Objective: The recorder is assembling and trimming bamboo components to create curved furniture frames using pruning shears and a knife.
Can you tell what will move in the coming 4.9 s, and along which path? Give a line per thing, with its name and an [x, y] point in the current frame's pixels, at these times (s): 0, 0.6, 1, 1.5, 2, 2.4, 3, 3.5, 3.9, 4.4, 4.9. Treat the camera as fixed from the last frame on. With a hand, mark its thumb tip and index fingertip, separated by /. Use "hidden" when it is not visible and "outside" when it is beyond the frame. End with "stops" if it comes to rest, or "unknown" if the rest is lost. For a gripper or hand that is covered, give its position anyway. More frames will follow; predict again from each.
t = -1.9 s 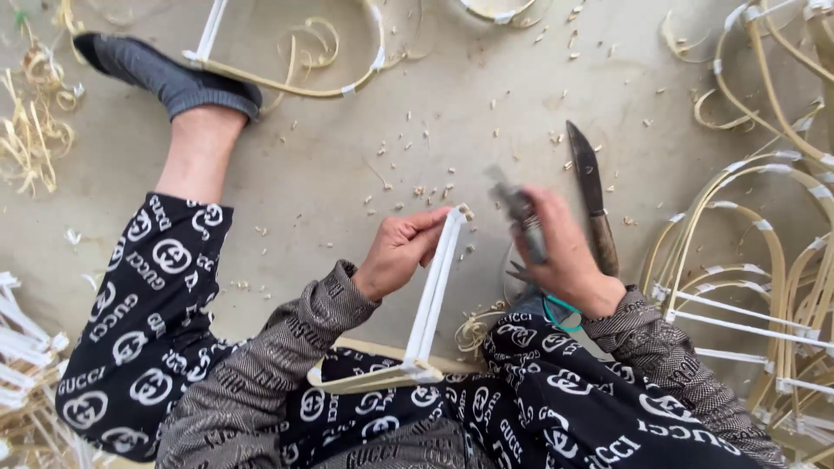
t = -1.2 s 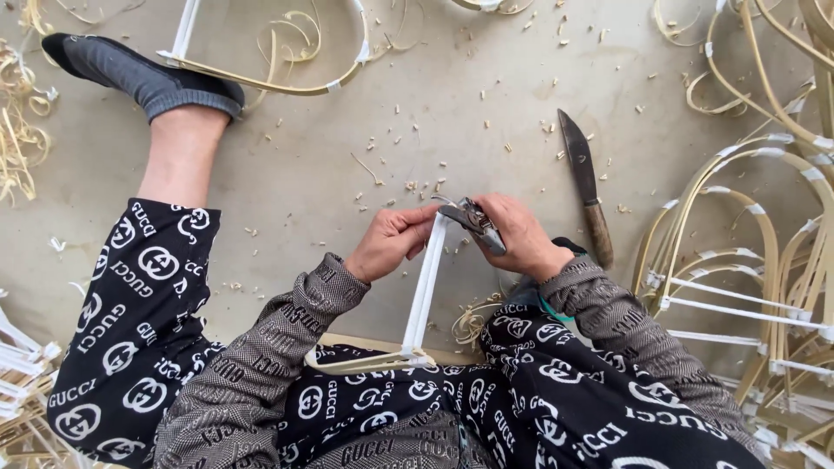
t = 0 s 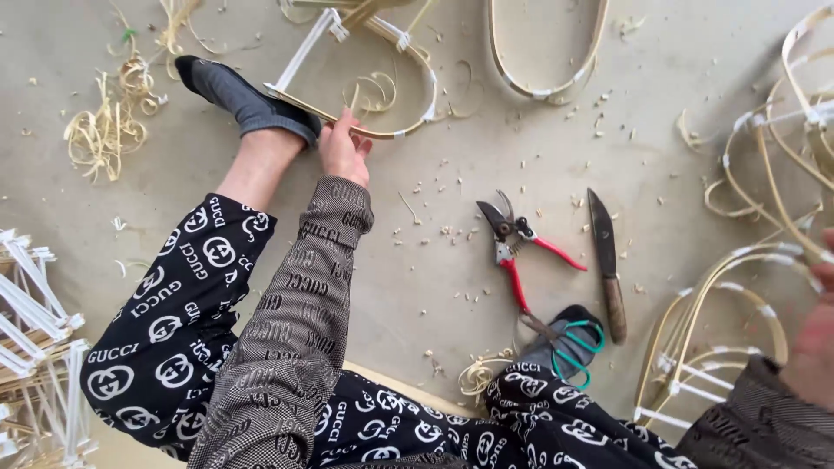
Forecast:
red-handled pruning shears: [513, 240] [514, 237] [610, 214] [596, 270] [707, 255] [533, 259] [559, 280] [547, 284] [543, 277] [508, 280] [504, 282]
U-shaped bamboo frame with white crossbar: [354, 76] [418, 132] [553, 273] [489, 254] [447, 351] [460, 359] [451, 348] [449, 360] [443, 349] [433, 340] [432, 346]
left hand: [349, 117]/[349, 120] [420, 214]/[436, 198] [492, 341]/[513, 332] [436, 184]/[439, 161] [475, 249]/[490, 235] [482, 261]/[496, 249] [478, 260]/[492, 245] [480, 267]/[495, 253] [475, 263]/[490, 249] [474, 271]/[491, 260] [469, 272]/[486, 260]
right hand: [821, 273]/[813, 262] [517, 274]/[543, 222] [572, 231]/[574, 204] [557, 286]/[561, 250] [636, 246]/[689, 216] [545, 279]/[580, 221] [532, 288]/[533, 261] [527, 294]/[526, 267] [529, 288]/[532, 253] [513, 300]/[516, 246] [509, 299]/[507, 248]

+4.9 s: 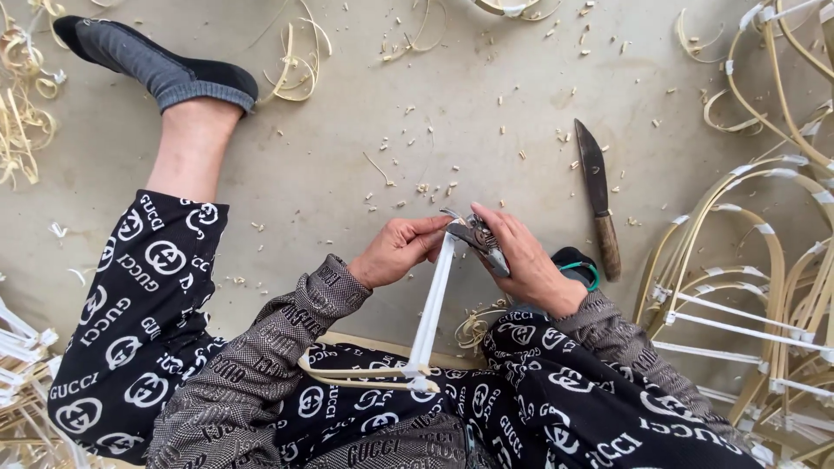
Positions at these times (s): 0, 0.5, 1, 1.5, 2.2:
red-handled pruning shears: [480, 240] [516, 179] [538, 179] [496, 229] [469, 227]
U-shaped bamboo frame with white crossbar: [401, 326] [418, 278] [454, 289] [396, 318] [389, 315]
left hand: [440, 236]/[458, 220] [411, 186]/[425, 173] [444, 246]/[471, 209] [434, 225]/[451, 207] [425, 226]/[443, 210]
right hand: [485, 259]/[475, 206] [497, 199]/[502, 189] [496, 207]/[496, 181] [492, 250]/[493, 203] [474, 242]/[468, 204]

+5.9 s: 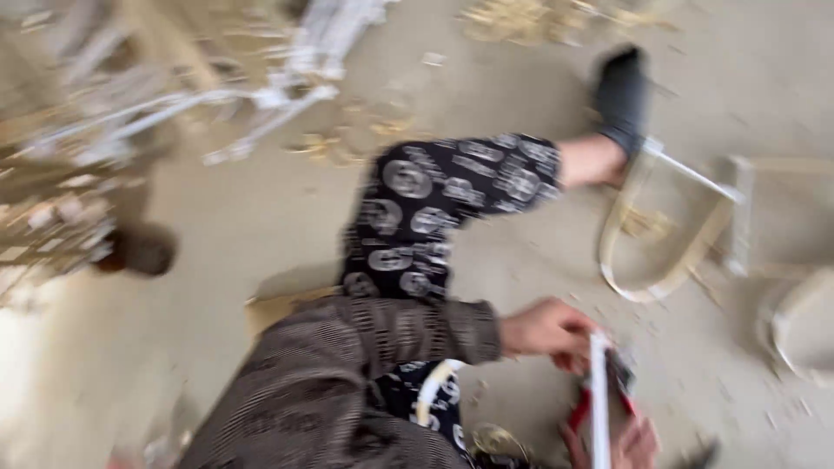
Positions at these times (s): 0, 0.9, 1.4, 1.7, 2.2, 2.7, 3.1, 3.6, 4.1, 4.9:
red-handled pruning shears: [610, 397] [709, 468] outside outside outside outside outside [656, 403] [676, 411] [676, 411]
U-shaped bamboo frame with white crossbar: [547, 404] [543, 383] [535, 310] [593, 337] [628, 415] [553, 443] [560, 374] [574, 327] [655, 413] hidden
left hand: [598, 340]/[612, 341] [638, 375]/[657, 384] [557, 296]/[561, 305] [593, 253]/[587, 262] [636, 398]/[655, 403] [665, 440]/[689, 455] [637, 375]/[652, 380] [638, 305]/[646, 307] [693, 347]/[715, 334] [530, 176]/[533, 157]
right hand: [562, 433]/[632, 413] [659, 465]/[680, 441] outside/[691, 466] [675, 463]/[673, 463] [684, 468]/[673, 448] outside outside [619, 415]/[683, 403] [648, 443]/[637, 422] outside

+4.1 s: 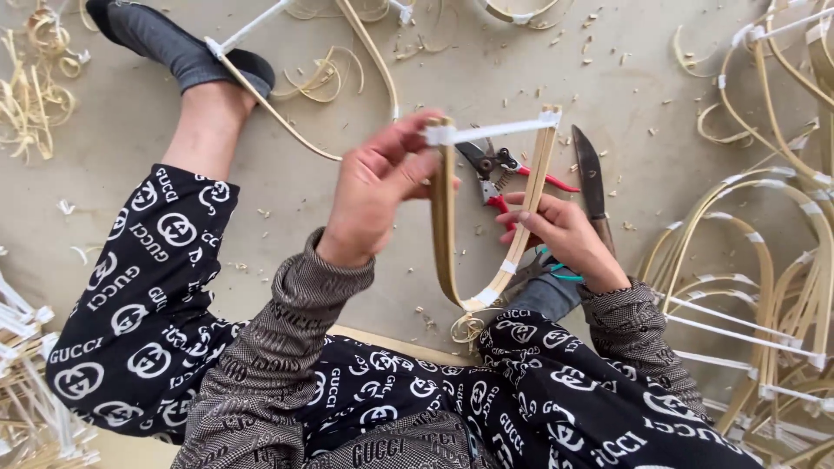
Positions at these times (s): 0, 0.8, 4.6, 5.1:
U-shaped bamboo frame with white crossbar: [315, 78] [315, 78] [526, 187] [469, 144]
left hand: [424, 151]/[429, 111] [237, 133]/[215, 117] unknown
right hand: [520, 211]/[507, 199] outside [552, 194]/[546, 182] [556, 202]/[560, 173]

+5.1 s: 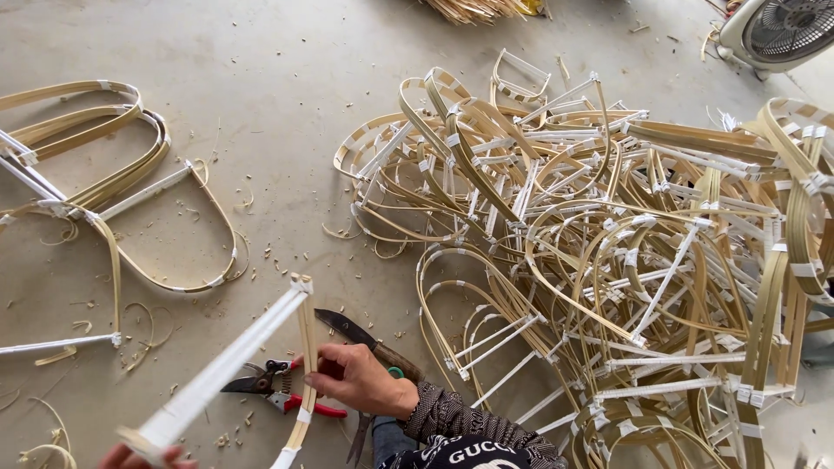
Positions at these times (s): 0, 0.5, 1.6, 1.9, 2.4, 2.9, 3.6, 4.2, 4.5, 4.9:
red-handled pruning shears: [278, 386] [278, 386] [276, 378] [294, 361] [332, 372] [323, 387] [341, 352] [337, 372] [339, 362] [322, 393]
U-shaped bamboo frame with white crossbar: [241, 391] hidden [189, 466] [208, 467] outside outside [252, 456] outside outside outside
right hand: [309, 381]/[297, 363] [289, 467]/[268, 420] [308, 401]/[284, 347] [307, 384]/[298, 350] [344, 379]/[328, 350] [338, 398]/[308, 371] [336, 379]/[318, 361] [326, 406]/[319, 395] [333, 392]/[324, 374] [353, 368]/[339, 353]

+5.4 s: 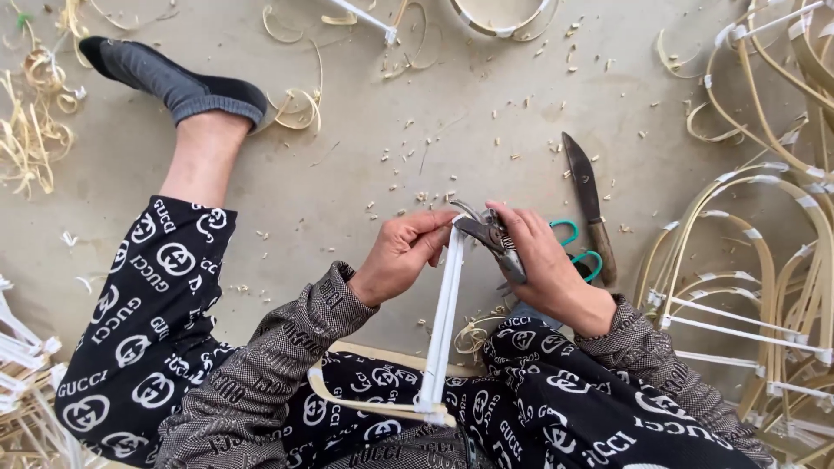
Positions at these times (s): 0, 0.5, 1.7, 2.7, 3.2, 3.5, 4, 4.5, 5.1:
red-handled pruning shears: [493, 240] [482, 244] [433, 245] [433, 245] [433, 245] [433, 245] [438, 234] [537, 222] [523, 252]
U-shaped bamboo frame with white crossbar: [410, 345] [396, 346] [439, 221] outside outside outside outside outside hidden
U-shaped bamboo frame with white crossbar: [369, 10] [369, 10] hidden outside outside [358, 44] [391, 205] [444, 359] [412, 399]
left hand: [446, 233]/[464, 217] [438, 237]/[458, 223] [345, 148]/[361, 122] [350, 29]/[348, 4] unknown
right hand: [507, 262]/[493, 199] [494, 271]/[479, 206] [470, 244]/[459, 213] outside [500, 245]/[514, 199] [452, 269]/[469, 199] [437, 255]/[443, 204] [504, 233]/[504, 204] [543, 259]/[548, 210]

